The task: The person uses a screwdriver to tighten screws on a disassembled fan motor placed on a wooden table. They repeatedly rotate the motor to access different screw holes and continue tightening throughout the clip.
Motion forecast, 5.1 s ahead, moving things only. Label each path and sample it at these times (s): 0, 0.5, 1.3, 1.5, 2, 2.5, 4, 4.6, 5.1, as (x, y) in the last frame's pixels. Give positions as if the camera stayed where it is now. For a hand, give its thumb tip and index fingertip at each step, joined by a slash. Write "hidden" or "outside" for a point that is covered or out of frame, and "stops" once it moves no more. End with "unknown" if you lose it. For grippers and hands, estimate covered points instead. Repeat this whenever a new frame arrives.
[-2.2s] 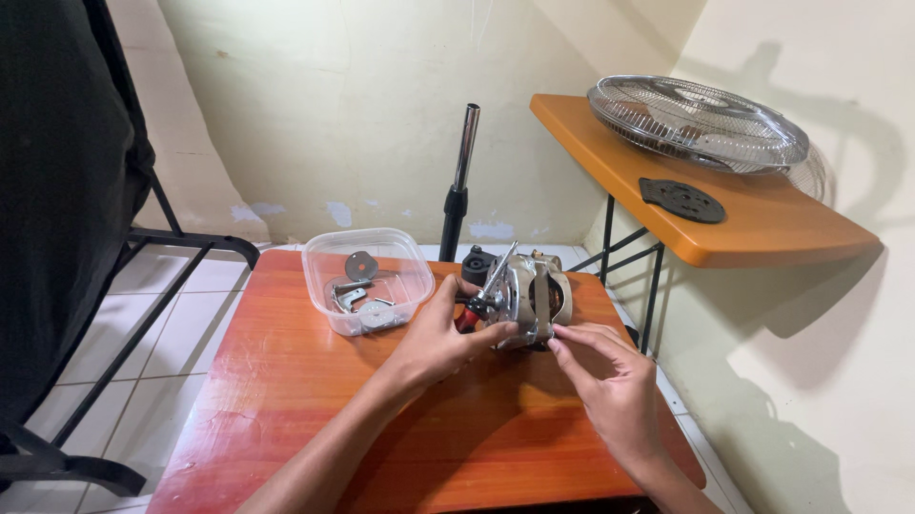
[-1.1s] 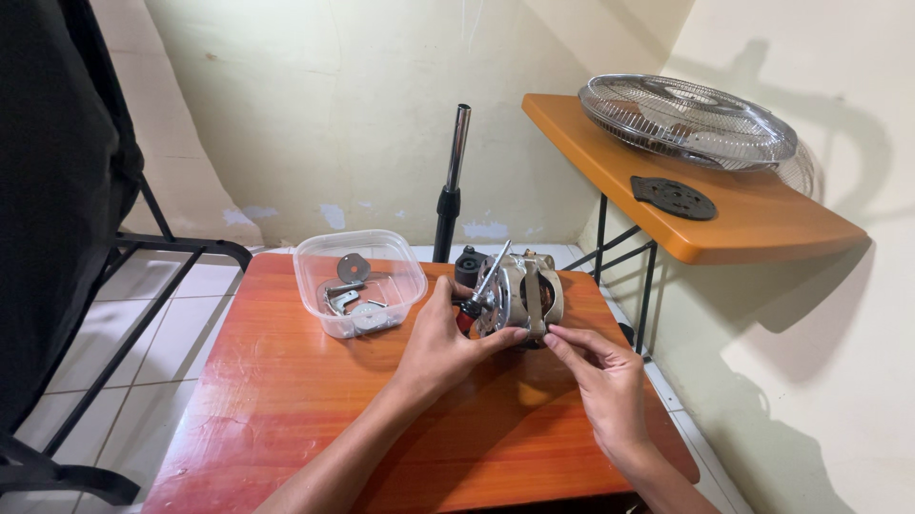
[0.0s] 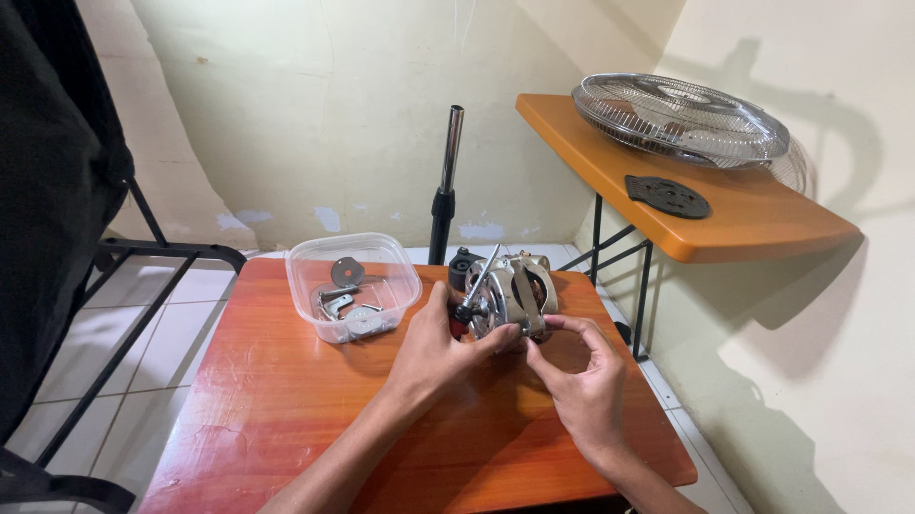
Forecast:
red and black screwdriver: (465, 310) (437, 322) (448, 349) (448, 347) (450, 346) (449, 329) stops
left hand: (514, 332)/(467, 312) (448, 341)/(445, 314) (444, 364)/(459, 337) (444, 365)/(458, 337) (444, 363)/(455, 338) (443, 313)/(433, 297) (433, 349)/(434, 334) (434, 338)/(435, 338) (438, 349)/(441, 327)
right hand: (529, 346)/(543, 320) (529, 342)/(546, 321) (530, 343)/(544, 325) (529, 344)/(544, 324) (529, 343)/(544, 326) (530, 343)/(545, 324) (546, 326)/(545, 315) stops

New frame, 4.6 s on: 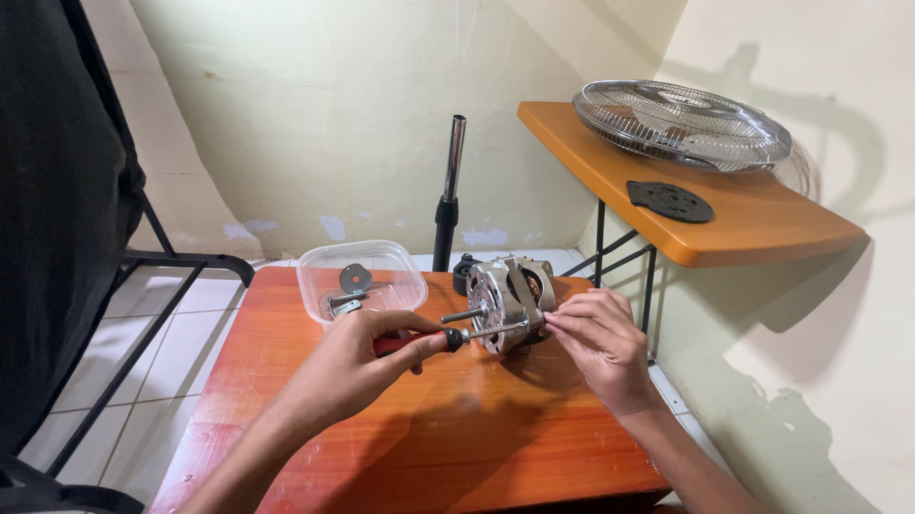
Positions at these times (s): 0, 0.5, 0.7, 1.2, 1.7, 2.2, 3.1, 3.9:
left hand: (438, 342)/(439, 342) (441, 353)/(445, 331) (439, 339)/(438, 325) (434, 334)/(430, 322) (440, 333)/(435, 332) (438, 330)/(430, 319) (454, 353)/(434, 305) (452, 366)/(439, 322)
right hand: (549, 330)/(548, 317) (548, 324)/(549, 312) (549, 324)/(549, 314) (550, 325)/(547, 313) (548, 317)/(547, 313) (547, 313)/(544, 288) stops

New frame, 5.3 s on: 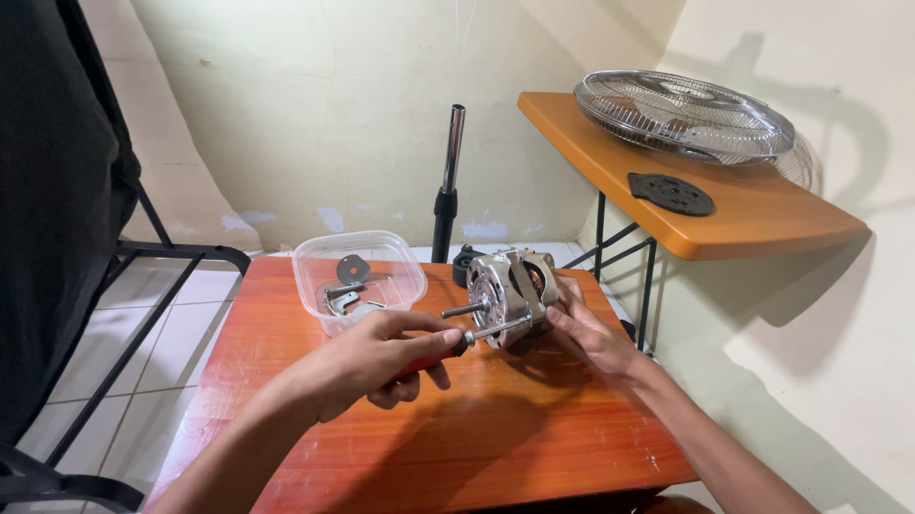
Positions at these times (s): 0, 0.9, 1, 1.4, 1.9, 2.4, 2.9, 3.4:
red and black screwdriver: (459, 343) (464, 340) (462, 342) (463, 335) (467, 339) (491, 339) (474, 344) (480, 350)
left hand: (455, 335)/(461, 349) (457, 342)/(463, 341) (451, 341)/(463, 338) (462, 355)/(472, 327) (486, 349)/(469, 349) (463, 369)/(481, 323) (471, 358)/(490, 327) (486, 363)/(502, 332)
right hand: (553, 310)/(544, 274) (549, 306)/(533, 256) stops

